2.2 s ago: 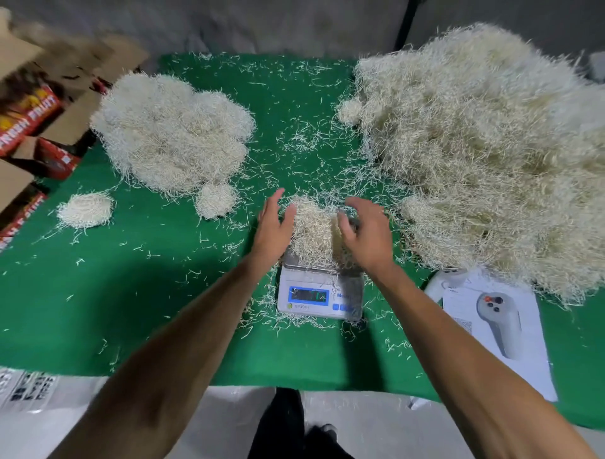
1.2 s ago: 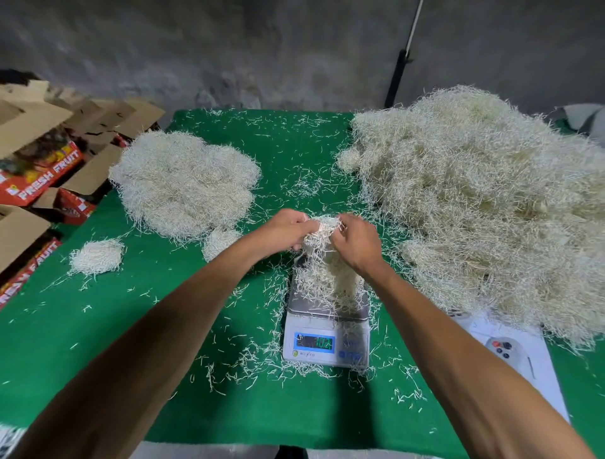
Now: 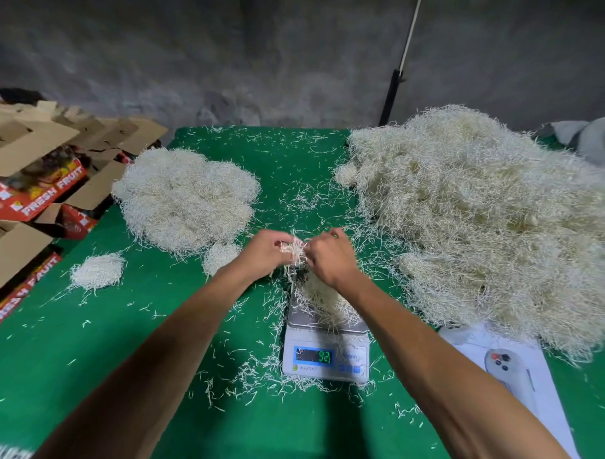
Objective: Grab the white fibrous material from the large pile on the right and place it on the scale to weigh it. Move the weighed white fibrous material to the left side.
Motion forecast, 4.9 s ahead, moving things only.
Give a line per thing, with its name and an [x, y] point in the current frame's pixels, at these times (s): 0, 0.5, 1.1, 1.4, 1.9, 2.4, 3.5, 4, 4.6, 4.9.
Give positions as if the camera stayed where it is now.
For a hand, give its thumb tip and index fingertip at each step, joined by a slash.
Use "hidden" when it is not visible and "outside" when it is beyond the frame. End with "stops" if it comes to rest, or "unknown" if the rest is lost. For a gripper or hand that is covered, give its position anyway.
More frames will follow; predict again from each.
clump of white fibrous strands: [317, 286] [324, 286] [324, 286] [324, 286] [324, 286] [324, 286] [317, 271] [255, 226] [220, 220] [206, 227]
left hand: [294, 257]/[298, 241] [233, 251]/[225, 254] [295, 221]/[290, 206] [314, 232]/[311, 227] [255, 352]/[246, 331] [260, 348]/[248, 329] [305, 278]/[306, 278] [264, 240]/[277, 246] [215, 206]/[235, 216] [204, 205]/[230, 218]
right hand: [313, 252]/[316, 265] [318, 244]/[324, 259] [321, 231]/[322, 207] [357, 244]/[363, 252] [386, 355]/[393, 333] [385, 371]/[392, 351] [325, 249]/[331, 273] [251, 223]/[258, 216] [220, 218]/[220, 217] [212, 203]/[205, 225]

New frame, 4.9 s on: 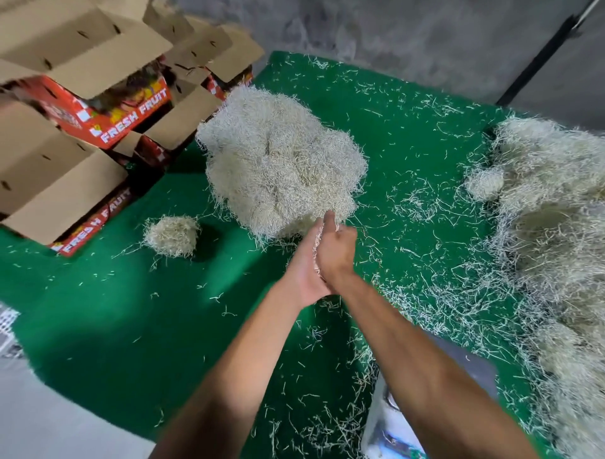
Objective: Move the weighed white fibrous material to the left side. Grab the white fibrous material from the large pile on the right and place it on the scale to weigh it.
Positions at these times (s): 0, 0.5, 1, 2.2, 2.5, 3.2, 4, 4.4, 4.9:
clump of white fibrous strands: [319, 252] [266, 239] [279, 252] stops
clump of white fibrous strands: hidden hidden hidden [521, 324] [513, 322] outside [571, 273] [494, 209] [516, 286]
left hand: [321, 217]/[344, 235] [269, 227]/[263, 238] [317, 246]/[323, 257] [592, 317]/[587, 335] outside outside outside/[583, 246] [525, 258]/[503, 218] [600, 326]/[593, 325]
right hand: [328, 211]/[316, 243] [290, 216]/[286, 233] [357, 244]/[344, 251] [571, 366]/[604, 335] [585, 351]/[593, 330] outside outside outside [579, 338]/[589, 279]

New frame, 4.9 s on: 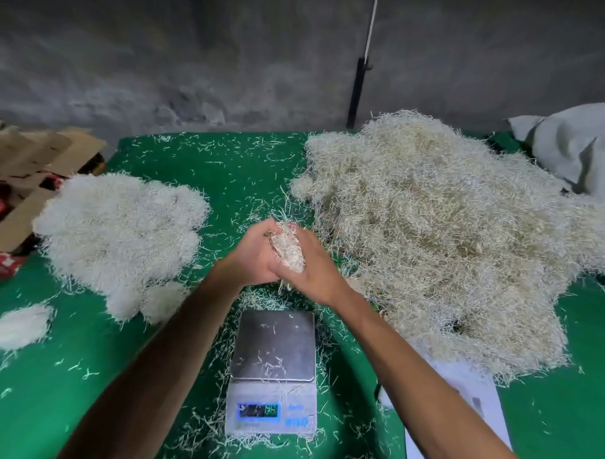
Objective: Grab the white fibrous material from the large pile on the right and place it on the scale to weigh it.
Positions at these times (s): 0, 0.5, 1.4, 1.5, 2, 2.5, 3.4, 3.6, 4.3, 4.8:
clump of white fibrous strands: [287, 249] [265, 336] [270, 334] [270, 334] [259, 331] [261, 320] [277, 324] [268, 334] stops
left hand: [291, 251]/[293, 252] [221, 352]/[224, 336] [220, 387]/[221, 358] [219, 384]/[222, 359] [248, 319]/[240, 317] [258, 306]/[237, 293] [253, 318]/[240, 312] [229, 332]/[224, 348] [213, 396]/[207, 368] [214, 397]/[209, 369]
right hand: [270, 263]/[289, 226] [263, 327]/[280, 288] [330, 391]/[339, 364] [330, 386]/[339, 365] [259, 335]/[258, 333] [261, 281]/[266, 298] [277, 323]/[281, 295] [303, 314]/[310, 302] [327, 392]/[330, 367] [327, 391]/[330, 367]

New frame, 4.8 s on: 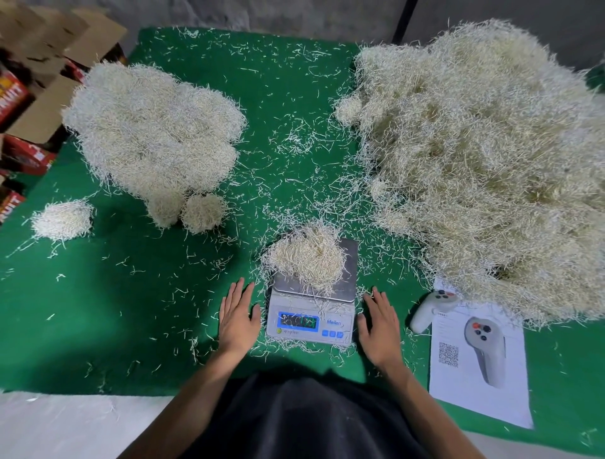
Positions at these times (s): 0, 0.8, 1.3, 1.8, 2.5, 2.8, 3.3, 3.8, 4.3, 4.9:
clump of white fibrous strands: [307, 256] [300, 249] [281, 246] [307, 257] [305, 257] [305, 257] [309, 240] [262, 213] [259, 160] [259, 160]
left hand: [256, 305]/[250, 280] [312, 227]/[283, 216] [279, 235]/[263, 232] [312, 247]/[285, 236] [256, 308]/[257, 279] [256, 308]/[258, 280] [306, 235]/[306, 227] [260, 185]/[250, 198] [272, 182]/[280, 190] [362, 207]/[351, 195]
right hand: [362, 313]/[366, 293] [320, 234]/[314, 247] [430, 180]/[425, 181] [382, 254]/[376, 270] [380, 291]/[374, 307] [380, 292]/[373, 310] [306, 208]/[314, 211] [267, 207]/[263, 200] [359, 220]/[371, 207] [376, 198]/[384, 195]

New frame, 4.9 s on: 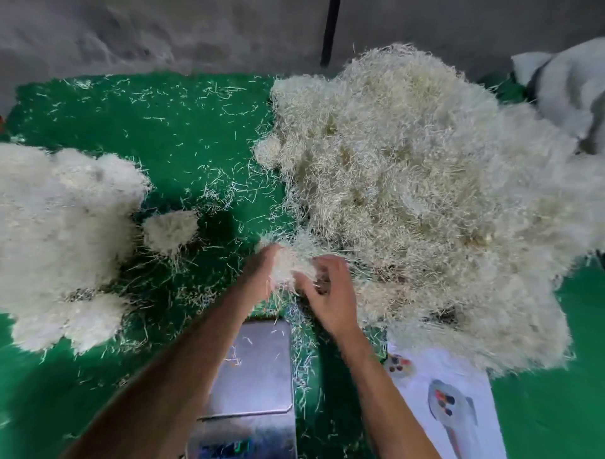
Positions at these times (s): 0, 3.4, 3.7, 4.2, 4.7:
clump of white fibrous strands: [291, 266] [133, 247] [199, 302] [225, 338] [229, 346]
left hand: [289, 276]/[277, 258] [120, 279]/[148, 266] [181, 299]/[192, 276] [203, 362]/[185, 339] [158, 430]/[170, 382]
right hand: [297, 273]/[310, 261] [39, 298]/[88, 248] [166, 324]/[193, 280] [234, 374]/[251, 327] [308, 398]/[316, 364]

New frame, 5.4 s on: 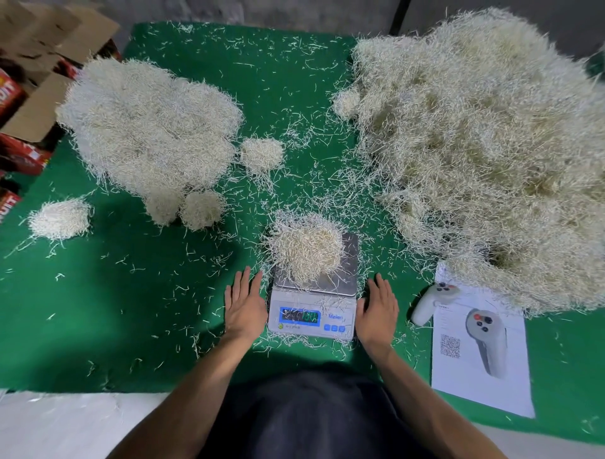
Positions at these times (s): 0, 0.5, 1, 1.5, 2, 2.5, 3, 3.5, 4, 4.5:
clump of white fibrous strands: [304, 247] [304, 247] [303, 234] [310, 217] [291, 223] [316, 223] [296, 234] [304, 209] [317, 215] [292, 236]
left hand: [256, 297]/[254, 269] [268, 243]/[273, 246] [309, 213]/[278, 206] [312, 191]/[283, 181] [295, 199]/[296, 202] [319, 208]/[307, 202] [280, 216]/[294, 212] [307, 179]/[292, 187] [316, 191]/[290, 188] [292, 209]/[285, 212]
right hand: [364, 298]/[373, 281] [356, 236]/[352, 236] [321, 201]/[314, 208] [349, 185]/[346, 189] [394, 180]/[399, 183] [332, 184]/[330, 194] [341, 184]/[351, 205] [317, 182]/[316, 195] [354, 168]/[350, 173] [433, 157]/[423, 170]

